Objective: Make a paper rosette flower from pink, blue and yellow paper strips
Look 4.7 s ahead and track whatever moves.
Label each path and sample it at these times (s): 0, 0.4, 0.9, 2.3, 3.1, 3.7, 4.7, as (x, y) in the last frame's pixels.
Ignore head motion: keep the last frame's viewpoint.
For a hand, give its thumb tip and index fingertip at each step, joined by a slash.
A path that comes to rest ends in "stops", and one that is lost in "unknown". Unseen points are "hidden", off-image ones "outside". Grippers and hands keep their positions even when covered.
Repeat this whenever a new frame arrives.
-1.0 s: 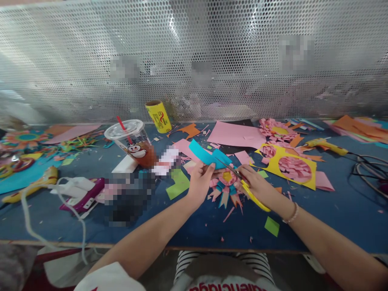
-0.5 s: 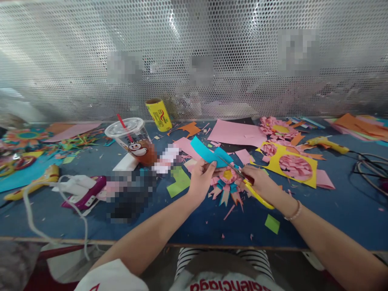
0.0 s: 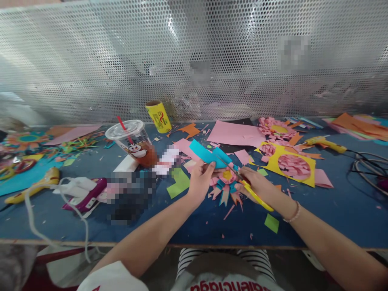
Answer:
wide blue paper strip: (206, 155) (208, 154) (210, 156) (215, 159) (227, 170) (232, 169) (237, 169)
yellow and red scissors: (247, 185) (248, 188) (248, 187) (245, 182) (249, 169) (252, 169) (258, 167)
small blue paper offcut: (222, 156) (226, 158) (229, 161) (233, 161) hidden hidden hidden
left hand: (218, 161)/(218, 162) (220, 164)/(220, 163) (224, 166)/(222, 168) (227, 169)/(226, 171) (230, 174)/(228, 180) (229, 178)/(228, 183) (231, 178)/(224, 174)
right hand: (235, 186)/(240, 183) (235, 190)/(234, 180) (232, 188)/(241, 186) (234, 180)/(242, 186) (240, 169)/(238, 167) (239, 171)/(239, 167) (242, 169)/(246, 166)

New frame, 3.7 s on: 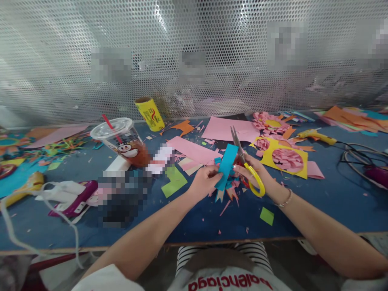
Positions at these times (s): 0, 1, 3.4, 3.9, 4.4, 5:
wide blue paper strip: (227, 166) (231, 165) (205, 151) (212, 155) (226, 168) (227, 174)
yellow and red scissors: (246, 164) (252, 162) (258, 187) stops
yellow hot glue gun: (316, 136) (316, 136) (327, 111) (274, 129) (244, 154) (243, 155)
left hand: (224, 175)/(223, 179) (226, 174)/(219, 171) (207, 156)/(205, 160) (213, 162)/(209, 160) (227, 177)/(222, 176) (218, 169)/(224, 167)
right hand: (233, 167)/(234, 163) (237, 165)/(240, 162) (333, 124)/(341, 123) (259, 145)/(261, 142) (230, 173)/(235, 168) (232, 173)/(237, 169)

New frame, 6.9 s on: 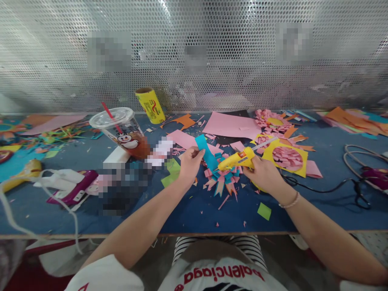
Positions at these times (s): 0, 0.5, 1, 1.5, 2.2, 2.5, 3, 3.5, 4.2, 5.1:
wide blue paper strip: (207, 155) (206, 154) (207, 154) (222, 167) (229, 166) (230, 166) (232, 164) (234, 166) (234, 166) (228, 159)
yellow hot glue gun: (240, 159) (242, 157) (250, 149) (254, 155) stops
left hand: (205, 150)/(203, 153) (205, 149)/(202, 152) (208, 150)/(204, 153) (224, 164)/(221, 164) (228, 172)/(233, 169) (227, 173)/(232, 176) (230, 174)/(223, 171) (229, 174)/(227, 176) (229, 174)/(227, 176) (223, 164)/(218, 165)
right hand: (246, 165)/(247, 159) (249, 164)/(251, 158) (247, 159)/(258, 149) (231, 177)/(227, 176) (231, 167)/(235, 170) (231, 167)/(235, 165) (233, 164)/(234, 166) (235, 166)/(234, 163) (234, 165)/(234, 163) (251, 160)/(260, 156)

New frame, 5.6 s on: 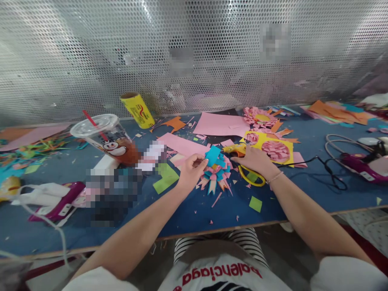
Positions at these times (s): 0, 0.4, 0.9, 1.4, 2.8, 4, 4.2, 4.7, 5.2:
wide blue paper strip: (213, 155) (211, 155) (216, 160) (214, 158) (225, 158) (226, 152) (225, 154) (232, 149) (231, 134)
yellow hot glue gun: (238, 150) (247, 136) (243, 138) (243, 139) (246, 150) stops
pink, blue and yellow paper rosette: (216, 171) (216, 171) (216, 171) (216, 171) (214, 170) (206, 174) (206, 175) (203, 163) (215, 179)
left hand: (210, 160)/(206, 163) (207, 159)/(204, 162) (213, 162)/(208, 166) (211, 161)/(207, 164) (201, 166)/(204, 160) (197, 159)/(197, 152) (203, 170)/(200, 154) (196, 151)/(191, 148) (211, 164)/(208, 160)
right hand: (234, 157)/(245, 153) (244, 147)/(253, 137) (244, 145)/(250, 139) (247, 146)/(250, 140) (228, 161)/(229, 164) (228, 160)/(230, 159) (228, 161)/(230, 159) (233, 157)/(237, 154) (236, 135)/(236, 127)

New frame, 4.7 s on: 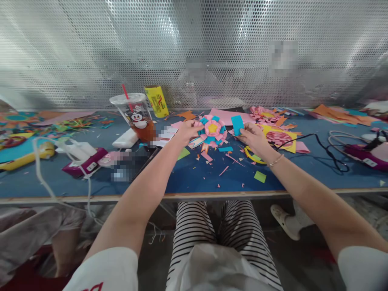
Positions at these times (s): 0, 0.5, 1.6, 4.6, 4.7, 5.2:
wide blue paper strip: (238, 124) (238, 107) (230, 135) (232, 112) stops
pink, blue and yellow paper rosette: (213, 130) (224, 137) (226, 144) (226, 128) stops
left hand: (206, 128)/(202, 126) (218, 137)/(216, 135) (223, 147)/(222, 143) (210, 122)/(207, 124) stops
right hand: (239, 130)/(242, 131) (243, 108)/(243, 100) (231, 138)/(226, 138) unknown

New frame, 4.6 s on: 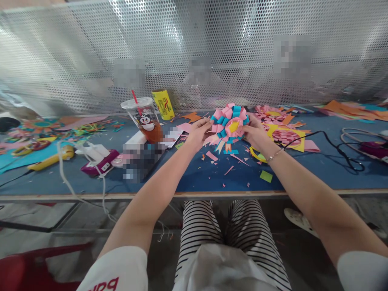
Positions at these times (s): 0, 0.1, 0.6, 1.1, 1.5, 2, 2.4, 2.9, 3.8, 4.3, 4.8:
wide blue paper strip: (236, 111) (238, 110) (238, 112) (237, 112) (237, 124) hidden hidden hidden hidden hidden hidden
pink, blue and yellow paper rosette: (230, 127) (231, 126) (231, 126) (231, 125) (230, 127) (232, 127) (230, 128) (229, 129) (226, 134) stops
left hand: (214, 122)/(212, 124) (215, 124)/(214, 124) (216, 124)/(214, 123) (224, 130)/(220, 124) (220, 132)/(221, 129) (221, 138)/(224, 140) (221, 141)/(230, 138) (221, 137)/(230, 134) (221, 136)/(216, 122) (214, 133)/(212, 122) (214, 133)/(212, 117)

